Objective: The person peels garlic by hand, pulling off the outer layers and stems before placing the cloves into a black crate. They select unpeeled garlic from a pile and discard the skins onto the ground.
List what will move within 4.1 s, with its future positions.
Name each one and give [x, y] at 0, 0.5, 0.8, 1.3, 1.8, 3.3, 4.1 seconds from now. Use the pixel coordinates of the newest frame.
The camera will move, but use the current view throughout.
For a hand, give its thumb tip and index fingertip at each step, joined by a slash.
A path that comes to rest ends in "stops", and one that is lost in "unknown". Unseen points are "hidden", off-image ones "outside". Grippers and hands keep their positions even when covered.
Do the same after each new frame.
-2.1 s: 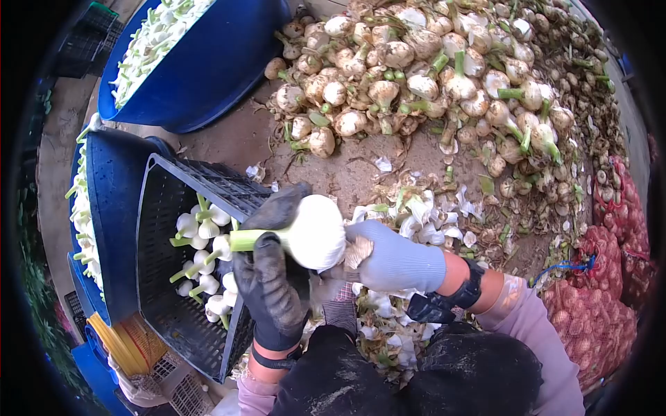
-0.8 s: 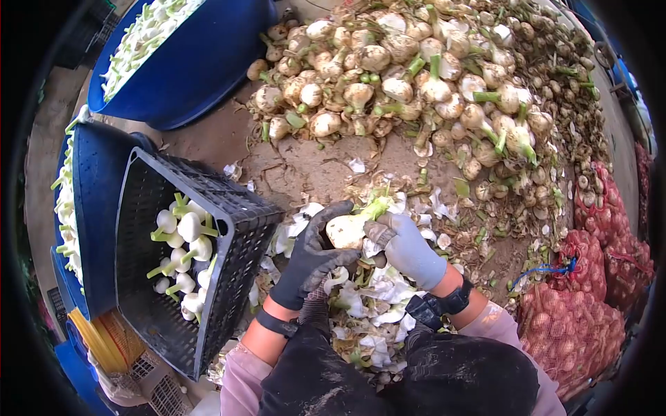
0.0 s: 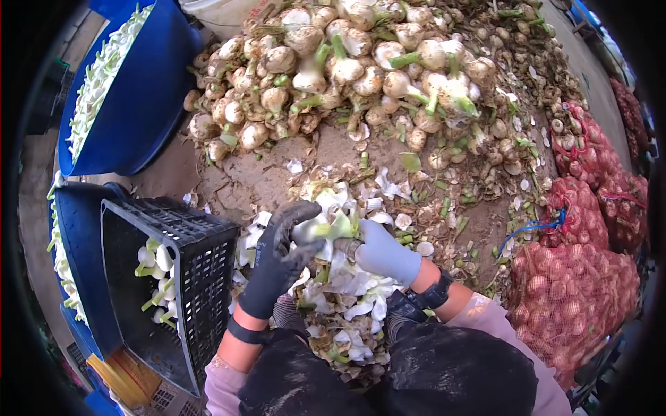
garlic bulb with green stem: [310, 231] [219, 209] [119, 261] hidden hidden hidden hidden
garlic bulb with green stem: [454, 94] [454, 94] [451, 93] [347, 232] [340, 223] [215, 229] hidden
small garlic bulb with green stem: hidden hidden hidden [425, 167] [425, 167] [425, 167] [343, 234]
left hand: [316, 238]/[314, 212] [181, 217]/[198, 194] [163, 235]/[130, 202] [371, 255]/[360, 203] [333, 232]/[333, 196] [184, 242]/[188, 216] [355, 252]/[346, 212]
right hand: [333, 244]/[331, 233] [391, 297]/[377, 289] [468, 118]/[463, 94] [358, 218]/[359, 194] [367, 230]/[367, 201] [381, 244]/[367, 225] [356, 221]/[358, 240]

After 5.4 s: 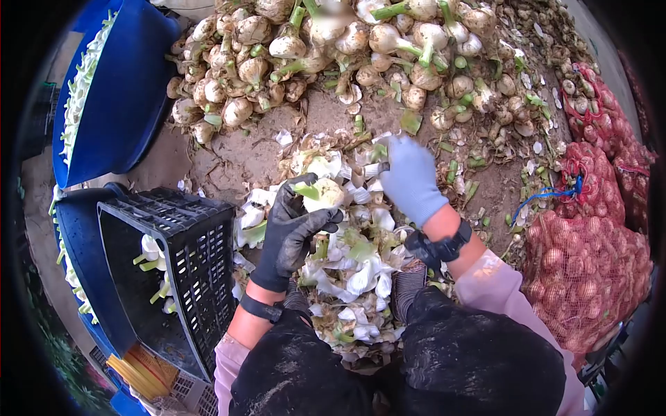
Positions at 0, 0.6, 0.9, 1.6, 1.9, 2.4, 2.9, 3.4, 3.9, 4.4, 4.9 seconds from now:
small garlic bulb with green stem: [325, 194] [327, 197] [324, 197] [336, 196] [253, 173] hidden hidden hidden hidden hidden hidden
garlic bulb with green stem: [414, 98] [414, 98] [414, 98] [414, 98] [414, 98] [414, 103] [361, 215] [339, 198] [338, 201] [273, 185] [200, 206]
left hand: [326, 212]/[314, 179] [335, 212]/[324, 177] [327, 200]/[322, 175] [331, 201]/[329, 195] [226, 189]/[231, 164] [329, 171]/[330, 157] [367, 232]/[365, 185] [329, 191]/[345, 169] [351, 203]/[346, 184] [240, 178]/[268, 163] [175, 224]/[180, 198]
right hand: [378, 169]/[376, 156] [365, 208]/[351, 186] [357, 228]/[349, 212] [362, 181]/[367, 168] [416, 178]/[409, 165] [411, 117]/[416, 96] [362, 201]/[374, 208] [364, 198]/[366, 182] [354, 211]/[345, 203] [384, 272]/[387, 263] [350, 228]/[342, 219]

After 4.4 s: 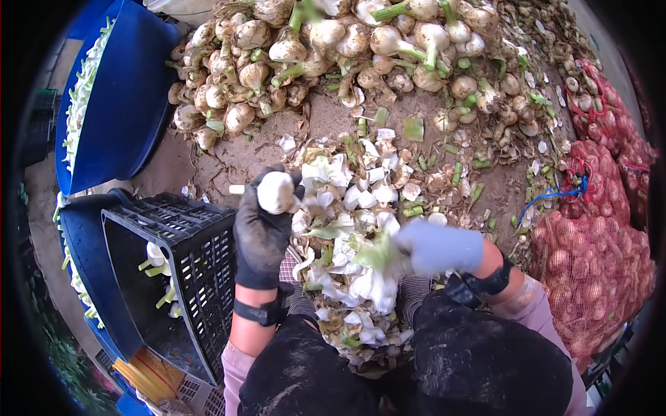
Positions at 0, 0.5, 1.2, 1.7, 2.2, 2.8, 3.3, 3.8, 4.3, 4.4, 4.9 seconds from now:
garlic bulb with green stem: [276, 192] [204, 215] hidden hidden hidden hidden hidden hidden hidden hidden hidden
small dirty garlic bulb: [445, 121] [445, 121] [448, 117] [351, 202] [342, 197] [334, 197] [114, 111] hidden hidden hidden hidden
garlic bulb with green stem: [463, 87] [463, 87] [463, 87] [463, 87] [463, 87] [463, 87] [463, 87] [393, 168] [356, 205] [354, 208] [324, 201]
left hand: [243, 185]/[271, 170] [179, 234]/[183, 207] [351, 193]/[343, 148] [366, 220]/[354, 176] [349, 203]/[345, 167] [346, 201]/[349, 189] [120, 142]/[135, 110] [372, 210]/[366, 159] [367, 232]/[354, 183] [367, 235]/[353, 183] [293, 183]/[331, 174]
right hand: [389, 278]/[392, 269] [354, 235]/[346, 225] [450, 132]/[437, 125] [360, 187]/[361, 196] [363, 200]/[358, 190] [366, 222]/[359, 208] [401, 223]/[384, 201] [406, 162]/[400, 151] [365, 200]/[362, 206] [362, 200]/[361, 208] [363, 208]/[365, 192]

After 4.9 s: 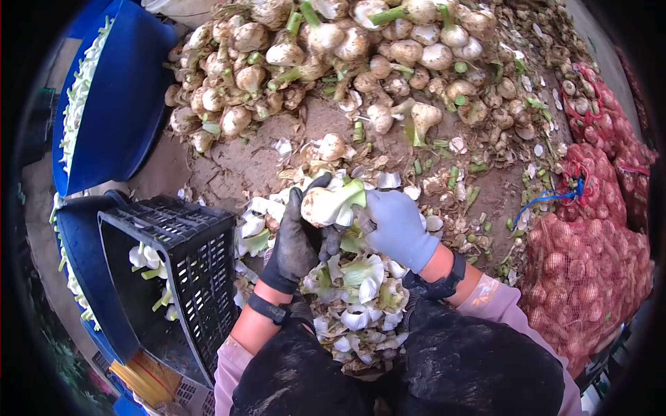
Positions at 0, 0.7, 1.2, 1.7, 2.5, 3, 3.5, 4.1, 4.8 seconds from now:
garlic bulb with green stem: [321, 206] [284, 228] [222, 222] [254, 216] [275, 234] [263, 223] [122, 303] hidden hidden
garlic bulb with thick stem: [332, 147] [332, 147] [332, 147] [332, 147] [332, 147] [332, 147] [332, 147] [323, 203] [322, 198]
left hand: [290, 187]/[327, 178] [311, 219]/[314, 203] [201, 205]/[229, 187] [233, 201]/[264, 187] [282, 229]/[274, 216] [283, 230]/[272, 221] [196, 244]/[172, 211] [344, 228]/[317, 179] [289, 181]/[325, 171]
right hand: [359, 212]/[361, 196] [332, 247]/[328, 235] [360, 281]/[358, 253] [304, 243]/[293, 221] [315, 224]/[310, 208] [314, 232]/[311, 215] [362, 155]/[356, 143] [338, 196]/[339, 206] [351, 211]/[354, 195]

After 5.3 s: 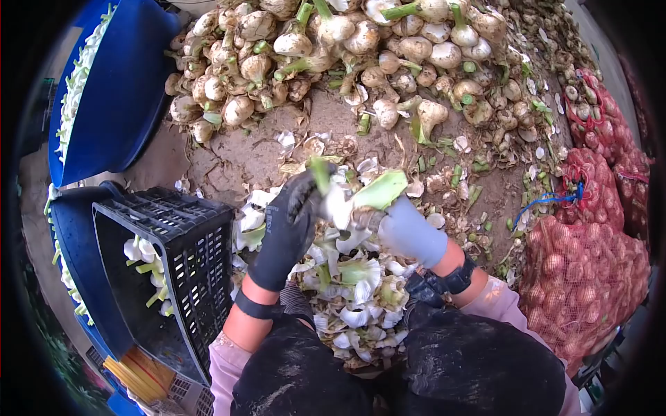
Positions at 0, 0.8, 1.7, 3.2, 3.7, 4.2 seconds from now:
garlic bulb with thick stem: [331, 198] [59, 76] hidden hidden hidden hidden
large garlic bulb with thick stem: [431, 113] [431, 113] [345, 200] [144, 235] [286, 191] [125, 286]
left hand: [319, 189]/[317, 166] [88, 136]/[101, 97] [360, 227]/[342, 170] [126, 232]/[158, 194] [249, 197]/[263, 178] [248, 200]/[241, 175]
right hand: [356, 219]/[351, 209] [419, 172]/[406, 155] [373, 194]/[365, 200] [370, 234]/[361, 199] [357, 151]/[350, 138] [399, 146]/[388, 111]

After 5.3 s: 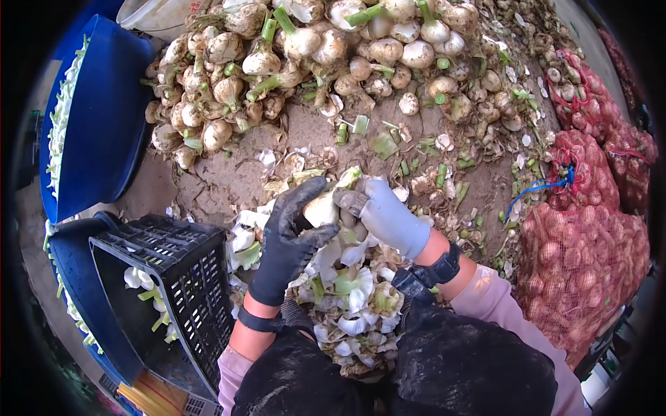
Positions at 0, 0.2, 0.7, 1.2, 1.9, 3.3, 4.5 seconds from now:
garlic bulb with pale stem: [321, 210] [318, 208] [308, 202] [306, 224] [115, 292] hidden hidden
small garlic bulb: [409, 104] [409, 104] [409, 104] [409, 104] hidden [333, 197] [92, 99]
left hand: [336, 230]/[316, 184] [326, 223]/[313, 185] [305, 201]/[306, 181] [295, 205]/[309, 193] [146, 259]/[125, 234] [330, 206]/[330, 177] [99, 176]/[120, 125]
right hand: [339, 199]/[340, 212] [342, 201]/[339, 211] [334, 208]/[332, 201] [360, 199]/[356, 188] [410, 115]/[404, 100] [347, 206]/[347, 198] [409, 191]/[407, 167]

